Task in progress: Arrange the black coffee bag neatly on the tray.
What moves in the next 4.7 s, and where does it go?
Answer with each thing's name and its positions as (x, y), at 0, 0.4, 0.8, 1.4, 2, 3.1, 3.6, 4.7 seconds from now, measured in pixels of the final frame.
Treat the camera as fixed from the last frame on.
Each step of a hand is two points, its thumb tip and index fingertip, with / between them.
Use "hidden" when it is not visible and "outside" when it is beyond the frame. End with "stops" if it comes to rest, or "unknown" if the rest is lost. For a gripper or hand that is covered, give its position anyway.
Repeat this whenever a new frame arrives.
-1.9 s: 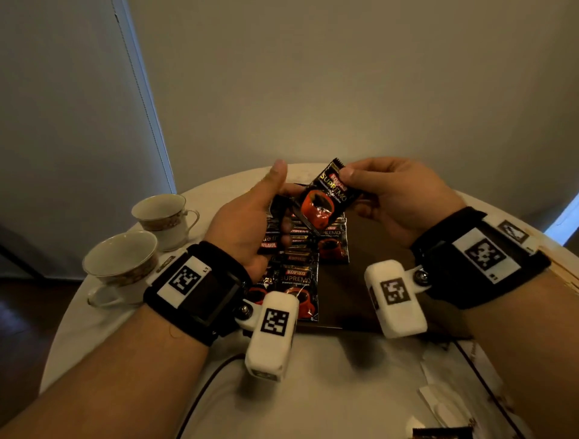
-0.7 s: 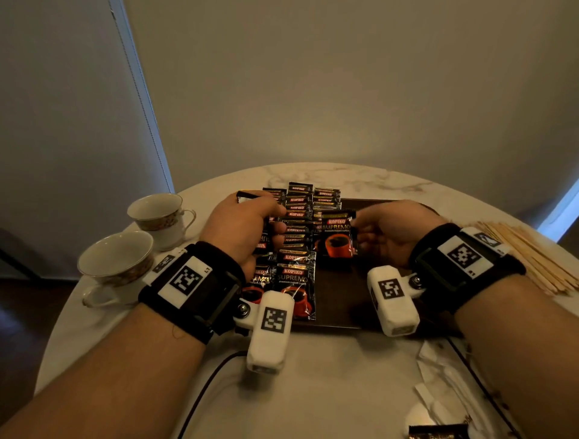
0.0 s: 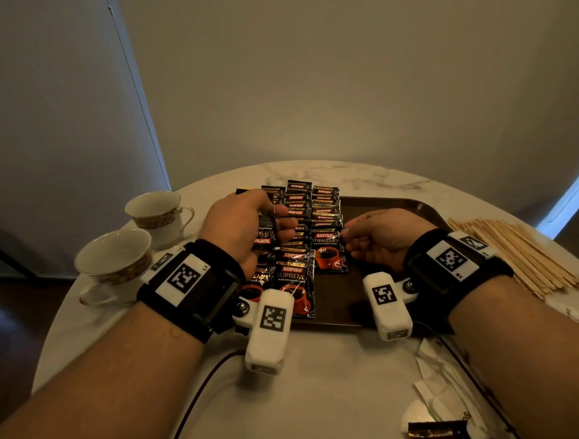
black coffee sachet: (274, 201) (289, 204) (299, 207) (331, 237) (328, 239) (330, 257) (333, 272) (333, 272)
left hand: (271, 206)/(278, 204) (284, 191)/(286, 193) (289, 199)/(279, 196) (329, 227)/(334, 221) (317, 227)/(310, 197) (271, 202)/(268, 199) outside/(361, 407) outside/(314, 416)
right hand: (344, 237)/(343, 232) (304, 223)/(303, 221) (329, 206)/(315, 194) (351, 219)/(346, 214) (345, 237)/(343, 232) (351, 249)/(348, 249) (340, 298)/(338, 289) outside/(364, 435)

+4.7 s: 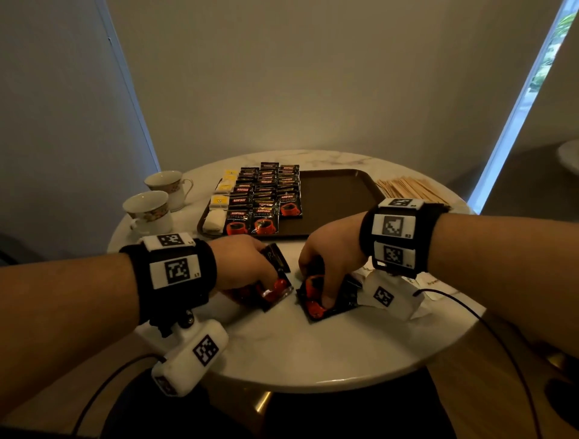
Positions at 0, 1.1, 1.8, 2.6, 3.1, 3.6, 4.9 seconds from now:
bunch of black coffee sachets: (289, 285) (274, 179) (278, 182) (256, 175) (238, 165) (254, 169) (233, 168)
black coffee sachet: hidden hidden hidden (287, 194) (280, 184) (288, 189) (290, 210)
left hand: (274, 285)/(275, 270) (270, 174)/(272, 176) (275, 160)/(282, 172) (277, 176)/(278, 176) (265, 182)/(260, 175) (277, 190)/(274, 176) (251, 170)/(248, 172)
right hand: (320, 303)/(305, 282) (276, 179)/(280, 164) (285, 171)/(288, 169) (274, 195)/(274, 196) (290, 184)/(288, 177) (295, 168)/(289, 175) (302, 201)/(302, 201)

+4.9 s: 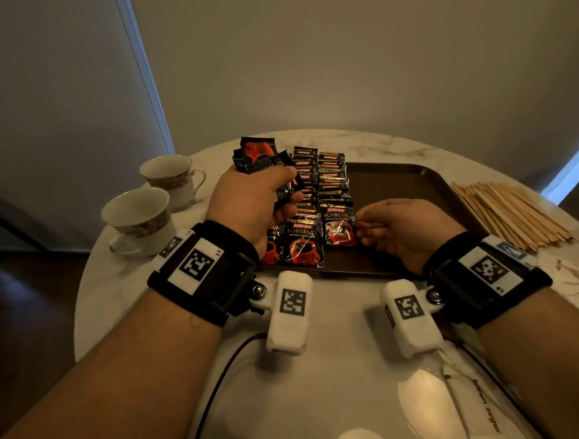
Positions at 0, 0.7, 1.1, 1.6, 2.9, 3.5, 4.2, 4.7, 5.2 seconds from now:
bunch of black coffee sachets: (266, 166) (304, 185) (308, 190) (316, 195) (289, 174) (282, 187) (302, 191) (292, 187) (300, 185)
black coffee sachet: hidden hidden hidden (330, 211) (338, 186) (342, 236) (343, 244) hidden hidden
black coffee sachet: hidden hidden hidden hidden hidden (292, 199) (316, 195) (336, 195) (351, 206)
left hand: (292, 169)/(284, 168) (317, 198)/(308, 181) (322, 203)/(313, 186) (331, 204)/(327, 187) (326, 201)/(318, 182) (293, 187)/(302, 180) (323, 189)/(315, 180) (331, 208)/(326, 187) (344, 205)/(340, 183)
right hand: (358, 216)/(356, 214) (355, 222)/(355, 226) (355, 227)/(353, 229) (345, 197)/(342, 205) (352, 196)/(353, 187) (356, 235)/(355, 227) (348, 185)/(345, 200) (362, 177)/(353, 176) (366, 173)/(364, 167)

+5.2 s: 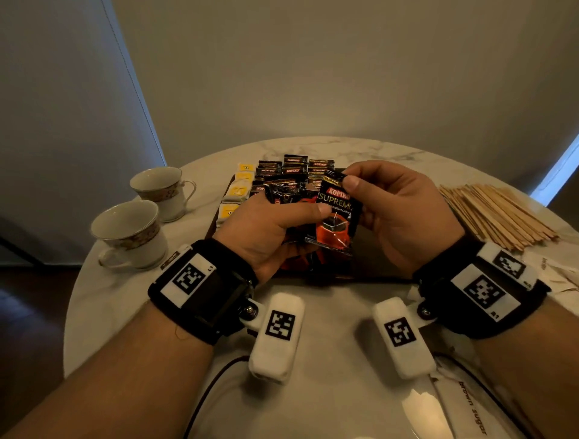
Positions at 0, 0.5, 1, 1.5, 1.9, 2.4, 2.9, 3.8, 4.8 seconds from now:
bunch of black coffee sachets: (285, 194) (277, 179) (266, 190) (282, 202) (284, 203) (280, 201) (266, 186) (229, 187) (246, 202)
black coffee sachet: (334, 213) (328, 202) (324, 246) stops
black coffee sachet: hidden hidden hidden hidden hidden hidden (317, 199) (285, 233) (286, 242)
black coffee sachet: hidden hidden hidden hidden hidden hidden (262, 184) (236, 189) (259, 209)
left hand: (328, 212)/(325, 190) (318, 202)/(312, 176) (281, 195)/(280, 185) (299, 210)/(295, 192) (304, 214)/(300, 193) (294, 204)/(290, 189) (301, 177)/(301, 182) (239, 179)/(242, 179) (260, 195)/(256, 194)
right hand: (349, 180)/(347, 175) (352, 175)/(341, 182) (338, 232)/(337, 226) (341, 212)/(343, 214) (340, 215)/(340, 220) (346, 197)/(344, 201) (333, 206)/(331, 200) (307, 209)/(303, 206) (298, 214)/(292, 211)

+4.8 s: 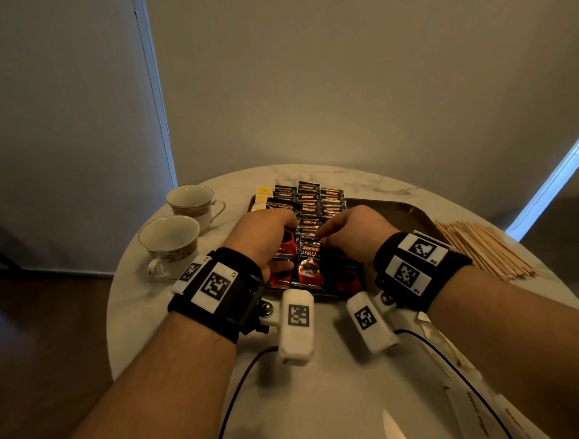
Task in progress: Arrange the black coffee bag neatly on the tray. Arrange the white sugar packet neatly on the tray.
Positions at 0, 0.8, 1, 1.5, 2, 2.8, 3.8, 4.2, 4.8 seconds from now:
black coffee sachet: (284, 231) (296, 223) (279, 229) (278, 262) (281, 269) hidden (287, 266) stops
left hand: (296, 220)/(294, 220) (294, 234)/(295, 217) (280, 245)/(267, 223) (260, 267)/(264, 250) (273, 270)/(277, 248) (307, 263)/(308, 245) (272, 170)/(260, 181) (288, 173)/(270, 191) (289, 178)/(275, 194)
right hand: (322, 238)/(315, 236) (308, 204)/(307, 209) (291, 204)/(289, 203) (280, 237)/(278, 233) (310, 202)/(312, 203) (386, 219)/(368, 226) (362, 176)/(342, 201) (363, 157)/(349, 182) (359, 155)/(348, 180)

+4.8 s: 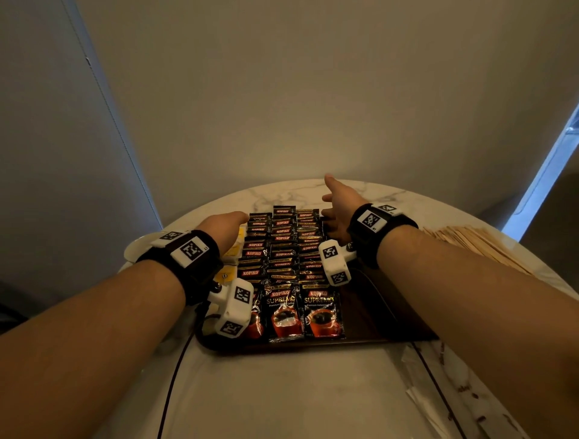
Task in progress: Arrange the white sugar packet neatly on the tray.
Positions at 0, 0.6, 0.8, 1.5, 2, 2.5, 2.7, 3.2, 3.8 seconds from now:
pile of white sugar packets: (457, 389) (457, 389) (457, 389) (459, 382) (351, 402) (390, 434) (417, 438) (363, 407) (342, 434)
left hand: (252, 212)/(245, 228) (410, 330)/(391, 288) outside/(477, 372) outside/(491, 375) outside/(365, 406) outside outside outside/(397, 431) outside/(350, 407)
right hand: (327, 175)/(323, 198) (416, 277)/(417, 269) (519, 331)/(494, 298) (564, 424)/(500, 338) outside/(399, 383) (511, 379)/(514, 357) (509, 394)/(513, 377) (424, 377)/(418, 374) (382, 424)/(347, 412)

